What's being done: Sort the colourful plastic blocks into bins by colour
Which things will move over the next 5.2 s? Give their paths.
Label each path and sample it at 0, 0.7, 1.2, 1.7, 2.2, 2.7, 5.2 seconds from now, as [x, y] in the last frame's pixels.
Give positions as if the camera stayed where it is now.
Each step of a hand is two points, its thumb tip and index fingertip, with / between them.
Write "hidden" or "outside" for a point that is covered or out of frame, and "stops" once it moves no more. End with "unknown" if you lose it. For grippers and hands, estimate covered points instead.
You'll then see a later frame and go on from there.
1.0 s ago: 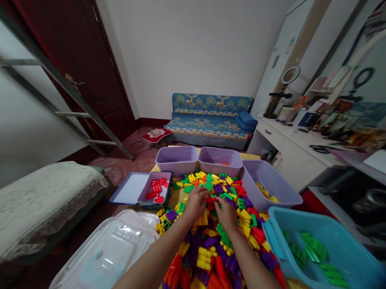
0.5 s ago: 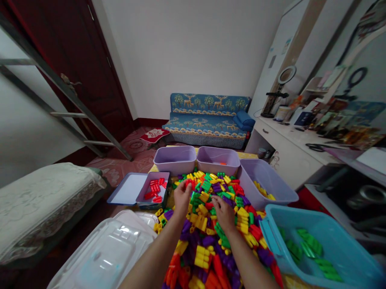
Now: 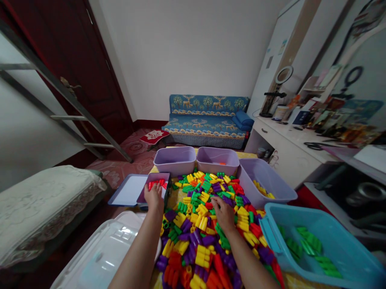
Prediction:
small yellow plastic block: hidden hidden [208, 199] [211, 200] [254, 179] [270, 185] hidden
left hand: [157, 182]/[156, 180] [206, 203]/[213, 194] [202, 201]/[210, 194] [192, 197]/[186, 190] [193, 199]/[185, 190] [193, 199]/[185, 190] [194, 195]/[190, 189]
right hand: [214, 200]/[210, 199] [215, 202]/[212, 195] [213, 204]/[210, 196] [211, 202]/[210, 201] [254, 179]/[254, 180] [263, 184]/[260, 182] [212, 207]/[210, 194]

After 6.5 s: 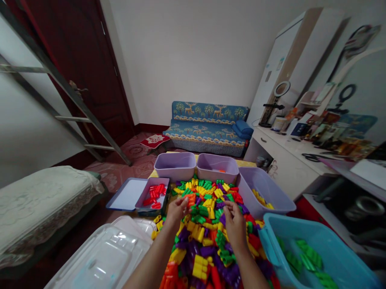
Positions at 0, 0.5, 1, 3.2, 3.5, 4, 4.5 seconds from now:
orange plastic block: [191, 199] [208, 207] [233, 191] hidden hidden hidden hidden
left hand: [193, 199]/[191, 202] [205, 206]/[205, 203] [192, 203]/[187, 196] stops
right hand: [224, 207]/[223, 204] [206, 209]/[206, 200] [232, 192]/[229, 186] [223, 199]/[222, 194] [216, 200]/[214, 195] [217, 214]/[216, 205] [215, 226]/[215, 218]

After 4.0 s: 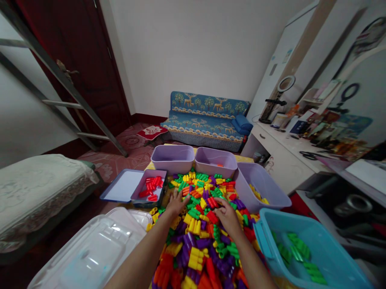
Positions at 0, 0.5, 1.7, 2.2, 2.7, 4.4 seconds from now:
red plastic block: [212, 217] [213, 215] [215, 206] [216, 209] [211, 201] [213, 201]
right hand: [214, 208]/[213, 199] [211, 219]/[212, 212] [218, 207]/[219, 207] [216, 207]/[218, 208] [209, 207]/[210, 198] [249, 187]/[252, 186]

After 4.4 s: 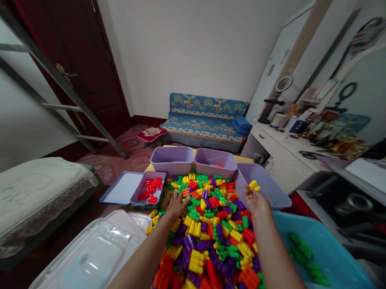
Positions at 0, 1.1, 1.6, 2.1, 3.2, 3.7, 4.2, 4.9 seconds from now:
green plastic block: hidden hidden [211, 196] [234, 201] hidden hidden hidden hidden
right hand: [249, 187]/[253, 186] [211, 194]/[211, 188] [210, 201]/[208, 195] [231, 202]/[229, 199] [215, 201]/[216, 198] [212, 189]/[209, 188] [215, 181]/[216, 176] [210, 187]/[208, 191]

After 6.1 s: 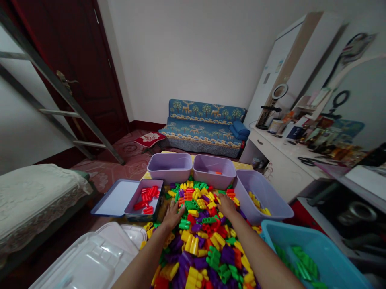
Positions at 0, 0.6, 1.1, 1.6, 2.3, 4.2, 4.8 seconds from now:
right hand: [219, 204]/[218, 199] [219, 213]/[217, 207] [230, 218]/[236, 210] [221, 207]/[225, 206] [208, 208]/[207, 201] [222, 216]/[217, 211] [214, 229]/[213, 219]

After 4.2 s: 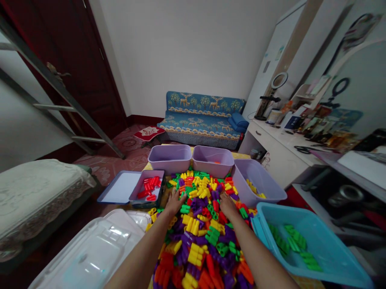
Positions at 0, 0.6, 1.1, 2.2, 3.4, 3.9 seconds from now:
green plastic block: hidden [213, 209] [231, 213] hidden hidden hidden
left hand: [185, 195]/[179, 190] [186, 194]/[179, 190] [186, 194]/[180, 190] [184, 196]/[181, 189] [191, 267]/[202, 244] [194, 200]/[195, 182]
right hand: [221, 201]/[216, 197] [213, 212]/[212, 203] [237, 211]/[239, 209] [239, 286]/[238, 268] outside/[213, 260] [204, 194]/[207, 182]

